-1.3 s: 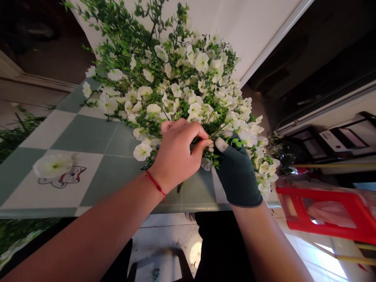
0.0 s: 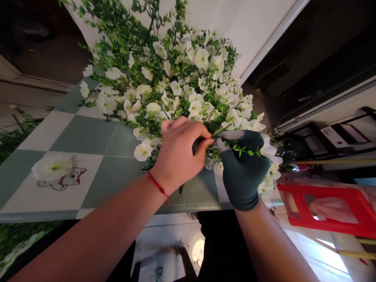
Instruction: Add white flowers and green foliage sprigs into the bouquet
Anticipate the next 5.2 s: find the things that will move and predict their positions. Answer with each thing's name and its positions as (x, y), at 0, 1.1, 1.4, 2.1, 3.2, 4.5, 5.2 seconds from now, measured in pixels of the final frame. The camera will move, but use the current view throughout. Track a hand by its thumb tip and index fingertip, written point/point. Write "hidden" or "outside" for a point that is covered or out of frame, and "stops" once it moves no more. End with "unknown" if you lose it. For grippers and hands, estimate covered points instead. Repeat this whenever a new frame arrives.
right hand: (221, 141)/(227, 138) (222, 139)/(227, 136) (220, 139)/(227, 137) (218, 138)/(224, 134) (214, 137)/(221, 135) (219, 140)/(228, 136) (212, 139)/(219, 138)

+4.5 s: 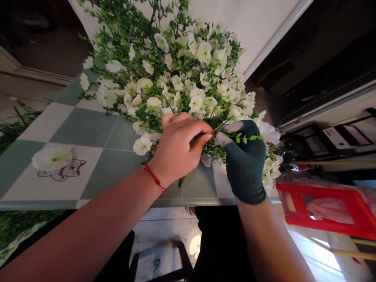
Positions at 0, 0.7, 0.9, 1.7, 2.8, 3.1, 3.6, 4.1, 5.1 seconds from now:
white flower bouquet with dark green stem: (207, 125) (206, 125) (205, 125) (202, 125) (197, 128) stops
left hand: (205, 133)/(207, 140) (199, 133)/(202, 139) (199, 131)/(201, 138) (202, 128)/(200, 119) (124, 114)/(126, 115) (127, 123)/(123, 116) (138, 127)/(135, 128) (78, 104)/(83, 109) (155, 130)/(151, 114)
right hand: (218, 136)/(228, 132) (211, 135)/(218, 134) (210, 134)/(219, 132) (210, 127)/(208, 131) (204, 130)/(202, 131) (203, 131)/(203, 131) stops

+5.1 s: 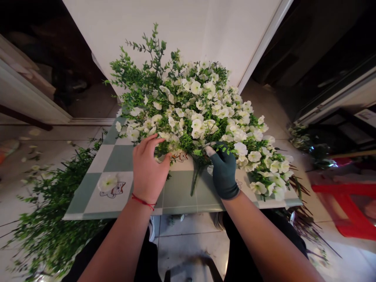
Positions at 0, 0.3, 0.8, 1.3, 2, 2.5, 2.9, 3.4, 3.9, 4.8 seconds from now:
white flower sprig with green leaves: (167, 159) (166, 161) (164, 165) (159, 165) stops
left hand: (170, 152)/(166, 141) (164, 149)/(161, 150) (179, 152)/(183, 146) (192, 149)/(197, 149) (196, 150)/(197, 146) (195, 149)/(197, 145) (197, 147)/(197, 141) (197, 150)/(200, 149) (203, 150)/(202, 152) (195, 146)/(192, 147)

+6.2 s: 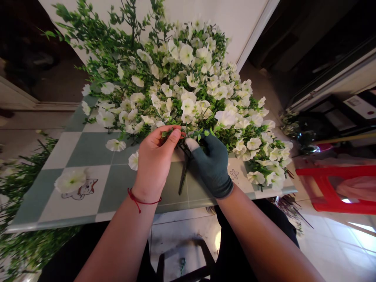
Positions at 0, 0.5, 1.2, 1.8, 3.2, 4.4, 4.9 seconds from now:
left hand: (183, 128)/(181, 129) (182, 129)/(180, 130) (182, 132)/(183, 131) (184, 134)/(182, 134) (185, 137)/(189, 134) (184, 138)/(183, 134) (186, 139)/(184, 136)
right hand: (187, 139)/(191, 146) (187, 139)/(190, 145) (186, 139)/(190, 145) (187, 138)/(188, 141) (190, 139)/(191, 139) (190, 141)/(189, 136) (191, 140)/(193, 144)

